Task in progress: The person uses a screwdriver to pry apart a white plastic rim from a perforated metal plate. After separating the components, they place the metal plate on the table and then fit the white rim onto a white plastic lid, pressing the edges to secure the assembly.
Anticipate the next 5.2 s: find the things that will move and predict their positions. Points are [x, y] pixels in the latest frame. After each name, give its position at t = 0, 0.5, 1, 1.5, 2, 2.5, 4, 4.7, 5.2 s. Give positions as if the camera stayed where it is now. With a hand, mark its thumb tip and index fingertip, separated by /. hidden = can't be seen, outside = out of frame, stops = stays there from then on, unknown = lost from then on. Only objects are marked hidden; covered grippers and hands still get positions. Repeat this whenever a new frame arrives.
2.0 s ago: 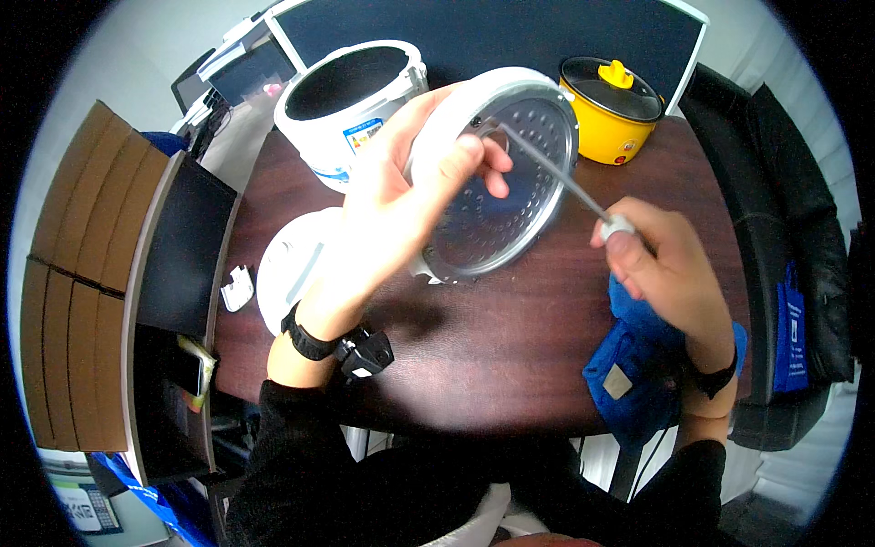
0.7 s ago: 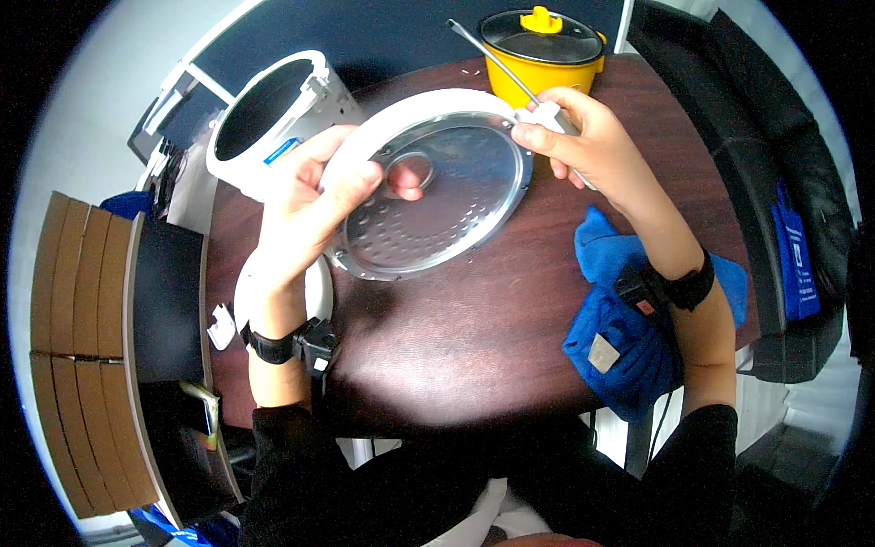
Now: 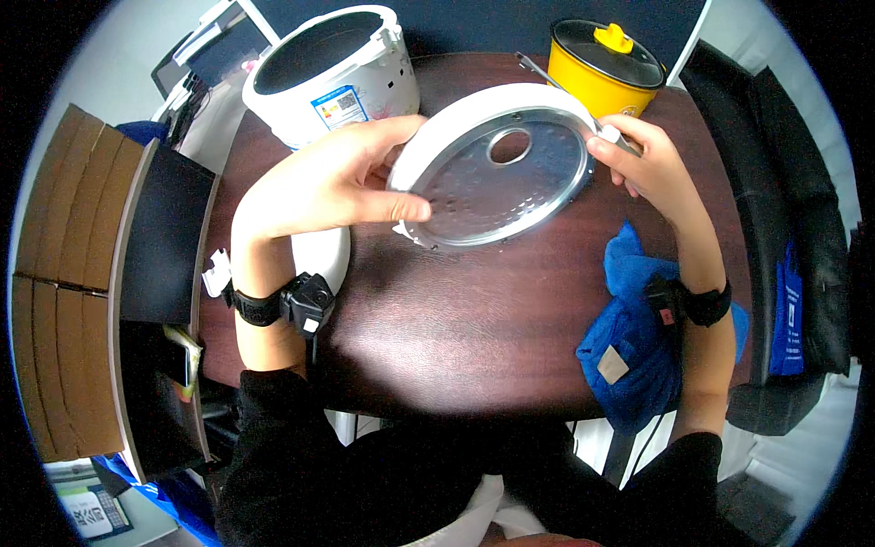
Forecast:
perforated metal plate with white rim: [495, 170] [509, 176] [514, 180] [534, 191] [557, 214] [567, 222] [484, 161] [429, 184] [443, 227]
screwdriver with gray and white handle: [599, 124] [617, 140] [631, 174] [645, 193] [669, 156] [577, 247] [613, 117] [566, 167] [570, 164]
left hand: [444, 216]/[458, 142] [441, 195]/[435, 172] [462, 179]/[454, 144] [484, 201]/[475, 165] [512, 225]/[506, 179] [528, 248]/[532, 206] [446, 132]/[432, 107] [371, 130]/[370, 117] [392, 190]/[375, 167]
right hand: [584, 142]/[584, 143] [600, 153]/[603, 156] [608, 196]/[608, 185] [623, 221]/[616, 203] [630, 221]/[640, 158] [589, 239]/[605, 201] [591, 135]/[581, 142] [557, 169]/[560, 182] [560, 170]/[567, 178]

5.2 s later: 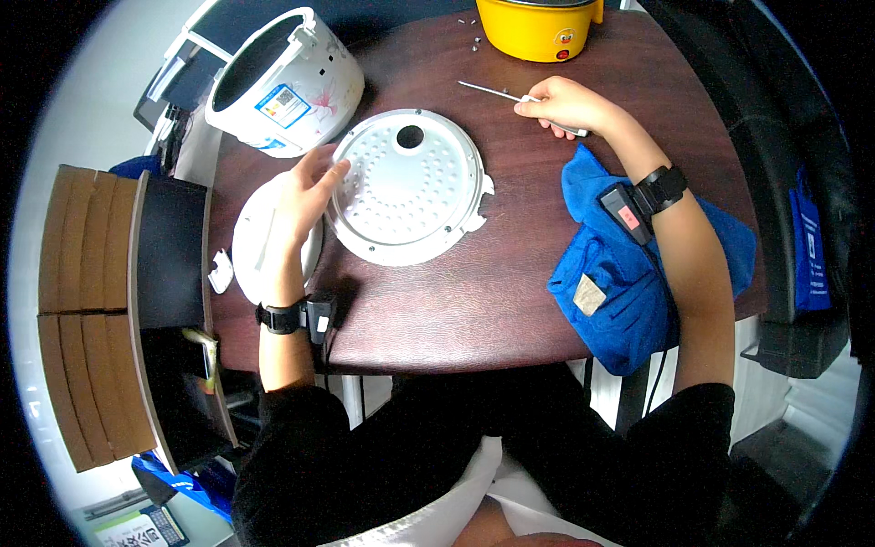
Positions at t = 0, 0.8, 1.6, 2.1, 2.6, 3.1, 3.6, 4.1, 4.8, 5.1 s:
perforated metal plate with white rim: [406, 186] [414, 189] [407, 189] [408, 189] [420, 189] [418, 189] [406, 181] [321, 184] [332, 163] [323, 115]
screwdriver with gray and white handle: [525, 101] [530, 101] [534, 102] [538, 100] [532, 99] [531, 98] [523, 103] [493, 99] [479, 120] [483, 123]
left hand: [347, 161]/[333, 146] [359, 217]/[343, 178] [357, 249]/[347, 190] [339, 210]/[336, 193] [364, 176]/[350, 171] [357, 161]/[346, 163] [349, 148]/[335, 147] [318, 146]/[308, 103] [314, 160]/[307, 111] [301, 145]/[279, 86]
right hand: [513, 108]/[527, 116] [523, 108]/[538, 119] [529, 106]/[546, 121] [533, 106]/[550, 120] [526, 105]/[542, 118] [526, 104]/[541, 118] [519, 108]/[533, 117] [517, 127]/[519, 90] [500, 153]/[504, 113] [510, 166]/[510, 128]

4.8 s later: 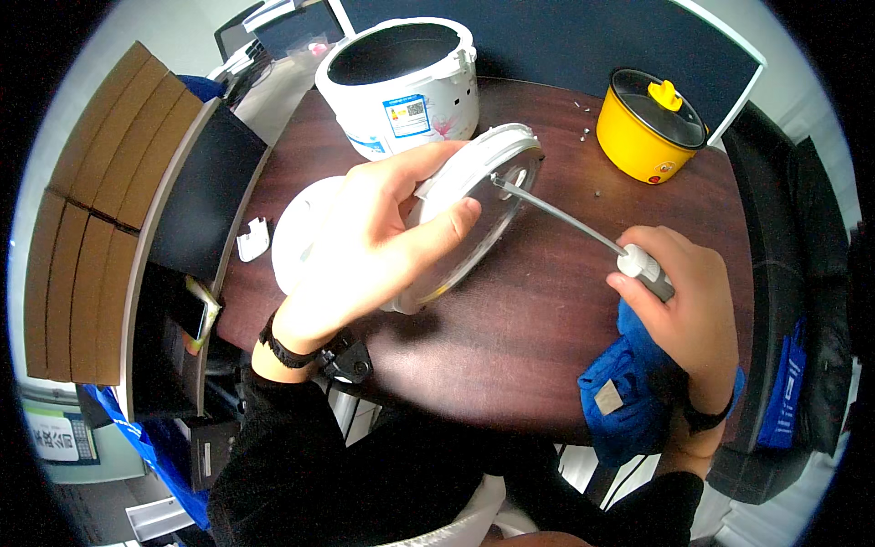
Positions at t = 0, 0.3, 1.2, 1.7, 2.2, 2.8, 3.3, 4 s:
perforated metal plate with white rim: [468, 216] [496, 174] [491, 148] [496, 147] [487, 130] [490, 120] [499, 138] [500, 164]
screwdriver with gray and white handle: [606, 241] [616, 252] [611, 246] [611, 250] [598, 264] [584, 273] [588, 262] [600, 239]
left hand: [475, 216]/[467, 153] [489, 206]/[481, 126] [486, 193]/[472, 110] [486, 205]/[479, 119] [474, 187]/[467, 103] [464, 180]/[444, 105] [473, 181]/[466, 106] [479, 172]/[468, 111]
right hand: [612, 277]/[627, 244] [624, 298]/[632, 265] [621, 291]/[620, 268] [619, 293]/[620, 273] [618, 279]/[587, 317] [612, 265]/[575, 330] [611, 274]/[578, 308] [595, 280]/[616, 258]

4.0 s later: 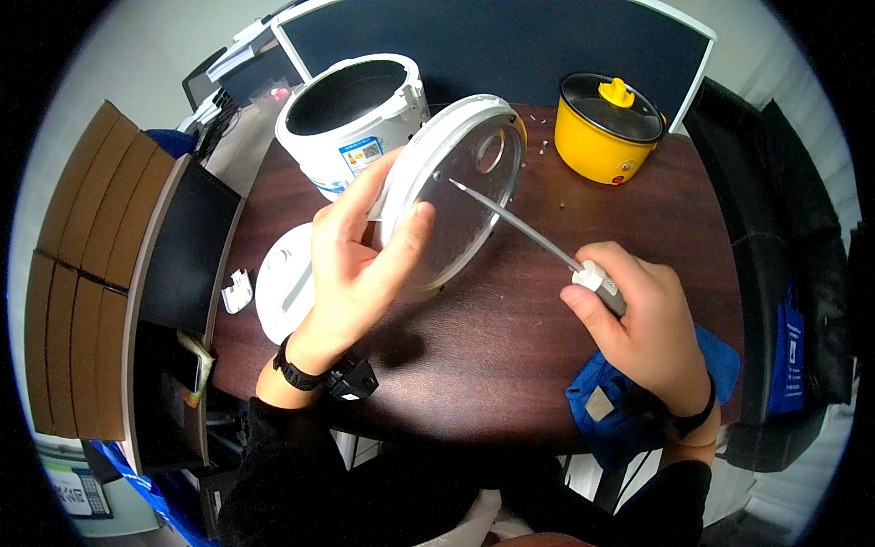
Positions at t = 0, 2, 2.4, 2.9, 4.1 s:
perforated metal plate with white rim: [451, 198] [428, 173] [437, 183] [423, 167] [450, 216]
screwdriver with gray and white handle: [561, 256] [551, 275] [554, 256] [548, 288] [571, 257]
right hand: [560, 297]/[580, 271] [563, 294]/[548, 319] [564, 284]/[556, 293] [578, 273]/[553, 350] [573, 302]/[596, 263]

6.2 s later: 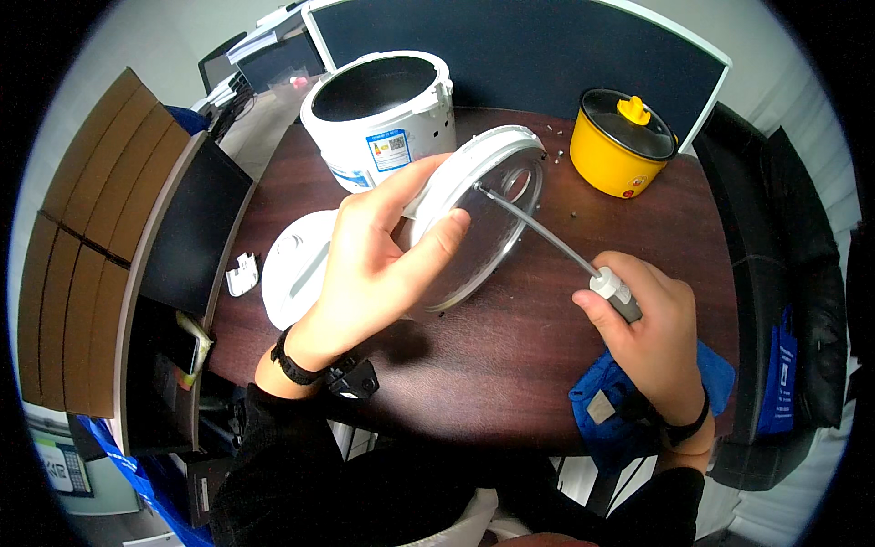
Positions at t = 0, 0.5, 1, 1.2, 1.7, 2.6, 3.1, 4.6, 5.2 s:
perforated metal plate with white rim: [474, 219] [479, 217] [472, 206] [473, 238] [464, 241] [449, 240] [461, 223] [457, 245] [459, 246]
screwdriver with gray and white handle: [578, 258] [581, 265] [560, 268] [575, 260] [577, 264] [566, 271] [575, 277] stops
left hand: [463, 219]/[459, 164] [458, 230]/[458, 172] [456, 223]/[447, 165] [459, 223]/[458, 173] [467, 235]/[459, 186] [459, 244]/[449, 196] [464, 251]/[457, 205] [457, 226]/[449, 182] [462, 229]/[458, 188]
right hand: [576, 300]/[599, 266] [578, 309]/[599, 275] [562, 314]/[566, 300] [575, 302]/[598, 272] [581, 305]/[612, 274] [569, 297]/[580, 305] [574, 289]/[587, 317] [582, 304]/[598, 275] [586, 306]/[601, 279]

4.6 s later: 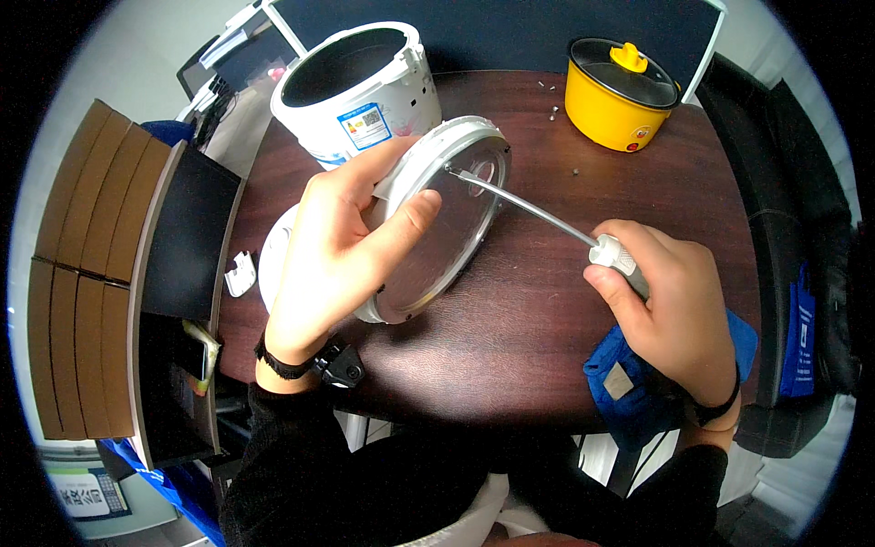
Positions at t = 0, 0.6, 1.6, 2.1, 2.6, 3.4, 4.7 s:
perforated metal plate with white rim: [437, 219] [439, 220] [444, 219] [446, 212] [442, 195] [423, 172] [408, 161]
screwdriver with gray and white handle: [574, 232] [578, 235] [569, 255] [580, 248] [580, 246] [568, 239] [554, 245]
left hand: [434, 199]/[423, 151] [439, 201]/[433, 155] [447, 208]/[435, 161] [449, 220]/[440, 162] [445, 216]/[432, 151] [419, 211]/[411, 137] [406, 205]/[400, 126]
right hand: [588, 273]/[604, 239] [593, 276]/[609, 244] [576, 301]/[598, 269] [590, 295]/[609, 260] [591, 289]/[609, 262] [581, 280]/[588, 266] [569, 261]/[560, 295]

